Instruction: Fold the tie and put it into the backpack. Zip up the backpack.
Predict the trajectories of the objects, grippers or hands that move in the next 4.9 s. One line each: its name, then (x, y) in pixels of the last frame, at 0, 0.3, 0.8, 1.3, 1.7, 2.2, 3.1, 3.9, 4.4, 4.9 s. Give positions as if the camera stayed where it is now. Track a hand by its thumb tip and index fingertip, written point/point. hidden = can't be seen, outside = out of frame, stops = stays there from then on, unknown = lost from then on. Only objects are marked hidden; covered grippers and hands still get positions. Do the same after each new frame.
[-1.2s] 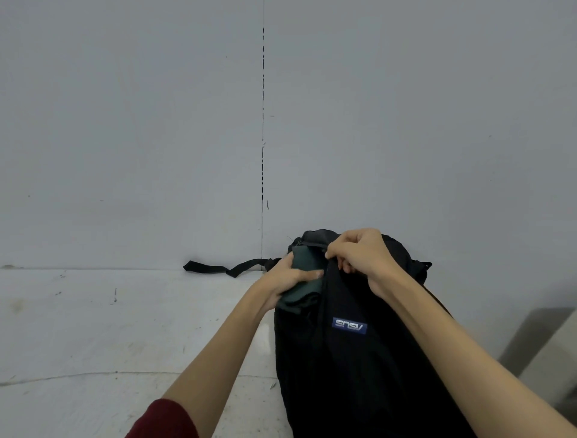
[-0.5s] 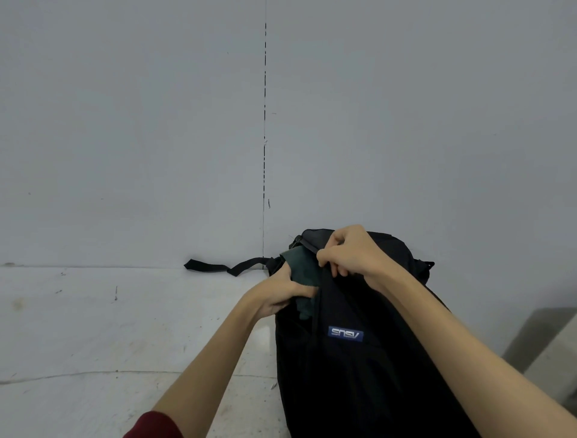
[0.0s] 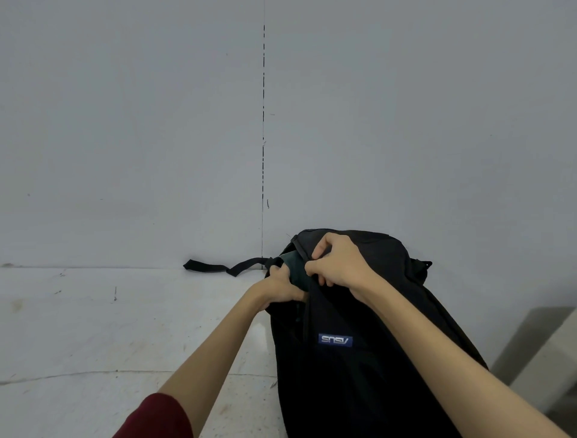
dark green folded tie: (296, 273) (295, 273) (276, 296) (276, 296) (276, 296) (276, 296) hidden hidden hidden hidden
black ASUS backpack: (372, 352) (373, 356) (376, 355) (369, 350) (307, 354) (134, 385) (147, 397) (170, 351) (148, 378) (133, 407)
left hand: (314, 299)/(294, 269) (307, 283)/(287, 266) (278, 276)/(265, 262) (254, 269)/(255, 284) (199, 267)/(186, 282) (49, 299)/(58, 285) (61, 277)/(78, 268) (109, 261)/(110, 262) (67, 295)/(59, 296) (9, 411)/outside
right hand: (310, 270)/(315, 258) (308, 273)/(311, 259) (287, 268)/(307, 257) (288, 259)/(288, 262) (218, 255)/(216, 261) (47, 286)/(47, 288) (80, 267)/(81, 277) (140, 257)/(138, 261) (106, 277)/(93, 285) (72, 317)/(75, 313)

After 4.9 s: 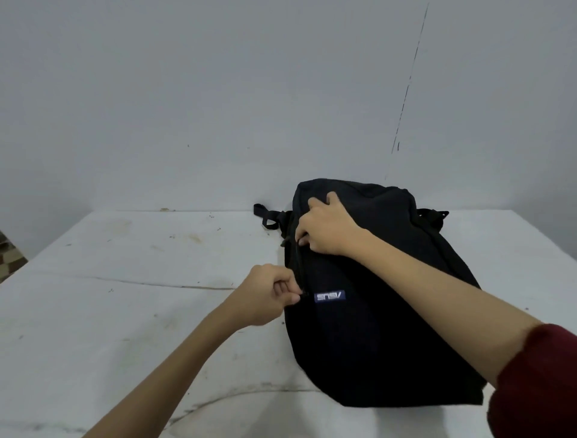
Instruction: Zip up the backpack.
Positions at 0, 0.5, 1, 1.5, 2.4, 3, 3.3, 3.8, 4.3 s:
black ASUS backpack: (383, 296) (385, 298) (398, 311) (404, 261) (357, 152) (346, 152) (345, 155) (345, 153) (343, 172)
left hand: (293, 296)/(295, 298) (342, 360)/(334, 323) (324, 375)/(334, 375) (297, 186)/(306, 186) (358, 54)/(341, 35) (329, 62)/(315, 45) (311, 40)/(290, 17) (280, 60)/(281, 50) (317, 133)/(307, 146)
right hand: (299, 237)/(292, 236) (370, 283)/(360, 260) (491, 367)/(475, 364) (518, 186)/(501, 175) (417, 36)/(408, 34) (386, 52)/(399, 53) (389, 46)/(408, 29) (416, 44)/(423, 41) (383, 129)/(392, 147)

